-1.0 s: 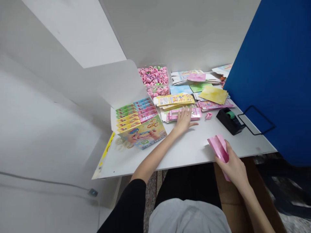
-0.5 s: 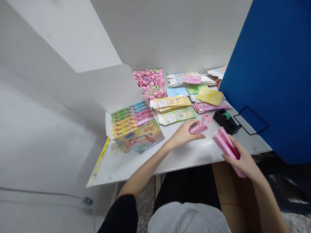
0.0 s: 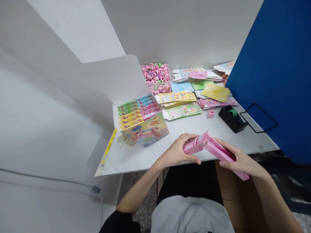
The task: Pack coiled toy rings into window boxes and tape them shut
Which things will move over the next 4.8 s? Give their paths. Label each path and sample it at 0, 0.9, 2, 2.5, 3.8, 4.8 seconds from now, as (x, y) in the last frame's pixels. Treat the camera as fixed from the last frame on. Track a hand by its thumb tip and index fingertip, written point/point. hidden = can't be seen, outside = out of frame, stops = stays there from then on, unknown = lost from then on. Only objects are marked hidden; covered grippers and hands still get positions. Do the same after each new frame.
pink cardboard insert tray: (224, 155) (203, 157) (192, 143) stops
pink window box: (194, 145) (178, 154) (168, 151) stops
pink and white coiled toy ring: (210, 114) (210, 114) (209, 116) (193, 149) (193, 158) (196, 156)
left hand: (204, 165)/(201, 137) (194, 171)/(191, 143) (185, 158)/(182, 137) (198, 154)/(193, 146) (186, 150)/(188, 151) (187, 157)/(187, 158)
right hand: (216, 160)/(209, 139) (218, 167)/(203, 151) (211, 118)/(206, 117) (194, 150)/(199, 151) (205, 162)/(209, 159) (213, 151)/(212, 154)

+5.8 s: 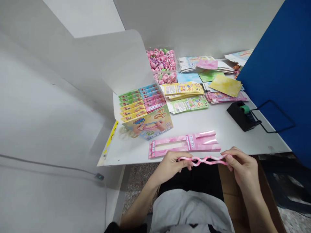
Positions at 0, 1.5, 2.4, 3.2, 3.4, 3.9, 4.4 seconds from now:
pink cardboard insert tray: (201, 142) (201, 142) (214, 160) (186, 146) (184, 145) (191, 144) (189, 146)
pink window box: (172, 147) (175, 149) (185, 152) (184, 145) (183, 143) (189, 142) (187, 145)
pink and white coiled toy ring: (203, 160) (205, 145) (213, 157) (188, 143) (184, 143) (190, 142) (189, 145)
left hand: (196, 161)/(195, 164) (199, 154)/(197, 137) (212, 177)/(213, 147) unknown
right hand: (224, 155)/(221, 155) (220, 141)/(217, 141) (218, 156)/(215, 152) (207, 152)/(204, 147) (205, 153)/(202, 148) (210, 156)/(208, 151) (213, 159)/(209, 157)

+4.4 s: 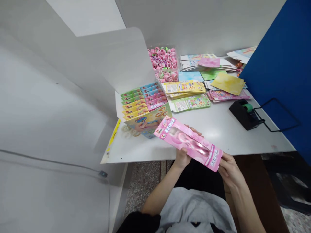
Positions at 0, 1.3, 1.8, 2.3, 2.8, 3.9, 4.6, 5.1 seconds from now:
pink cardboard insert tray: (190, 144) (194, 146) (218, 159) hidden hidden hidden hidden hidden
pink window box: (189, 143) (192, 146) (219, 159) (203, 166) (201, 173) (200, 186) stops
pink and white coiled toy ring: (190, 143) (194, 145) (214, 154) hidden hidden hidden hidden hidden
left hand: (184, 148)/(187, 126) (187, 152)/(191, 132) (192, 142)/(219, 147) (209, 160)/(202, 148) (207, 161)/(196, 145) (206, 174)/(196, 155) (209, 190)/(213, 170) (207, 189)/(213, 182)

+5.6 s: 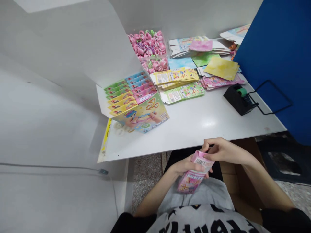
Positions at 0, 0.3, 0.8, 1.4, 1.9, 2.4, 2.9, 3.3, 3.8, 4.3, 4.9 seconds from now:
pink window box: (195, 173) (197, 179) (192, 175) (196, 170) (186, 159) (187, 131) (188, 129) (190, 129) (190, 129) (193, 128) (199, 122)
left hand: (203, 173)/(210, 167) (199, 183)/(211, 176) (197, 169)/(207, 168) (200, 152)/(196, 144) (190, 160)/(186, 147) (201, 141)/(208, 136) (211, 153)/(208, 134) (180, 123)/(173, 113) (179, 123)/(175, 114) (213, 151)/(217, 133) (202, 131)/(206, 125)
right hand: (202, 159)/(206, 157) (202, 159)/(206, 158) (199, 153)/(193, 153) (204, 151)/(196, 147) (244, 114)/(241, 106) (248, 100)/(249, 104) (250, 101)/(252, 102) (249, 103)/(256, 108) (245, 105)/(249, 110) (241, 106)/(249, 111) (234, 123)/(233, 126)

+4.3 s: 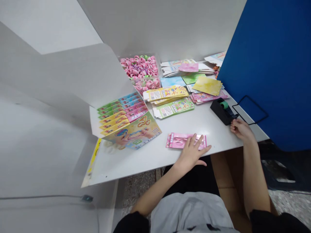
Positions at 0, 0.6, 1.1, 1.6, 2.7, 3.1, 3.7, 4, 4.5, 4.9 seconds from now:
pink and white coiled toy ring: (183, 140) hidden hidden hidden (189, 142) (186, 142) hidden hidden hidden hidden
left hand: (206, 164)/(209, 145) (191, 146)/(194, 140) (187, 146)/(185, 140) (187, 148)/(188, 140) (181, 164)/(185, 132) (189, 134)/(177, 119) (192, 142)/(190, 136) stops
right hand: (228, 119)/(235, 122) (222, 135)/(222, 138) (193, 142)/(195, 132) (187, 138)/(192, 131) (199, 151)/(195, 143) (206, 148)/(199, 150) (232, 113)/(233, 115) (234, 113)/(235, 114) (236, 115)/(238, 113) (233, 118)/(238, 117)

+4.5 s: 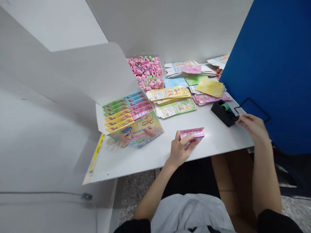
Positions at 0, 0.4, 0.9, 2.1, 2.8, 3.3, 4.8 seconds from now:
pink window box: (192, 136) (192, 136) (191, 135) (192, 135) (195, 136) (192, 136) (196, 143)
left hand: (195, 142)/(192, 135) (195, 142)/(192, 135) (198, 141)/(192, 133) (198, 140)/(200, 133) (200, 140)/(204, 134) (198, 140)/(201, 134) (209, 151)/(188, 131)
right hand: (238, 117)/(241, 115) (235, 120)/(241, 119) (233, 120)/(239, 120) (219, 135)/(205, 135) (214, 133)/(204, 136) (200, 144)/(197, 129) (234, 112)/(236, 114)

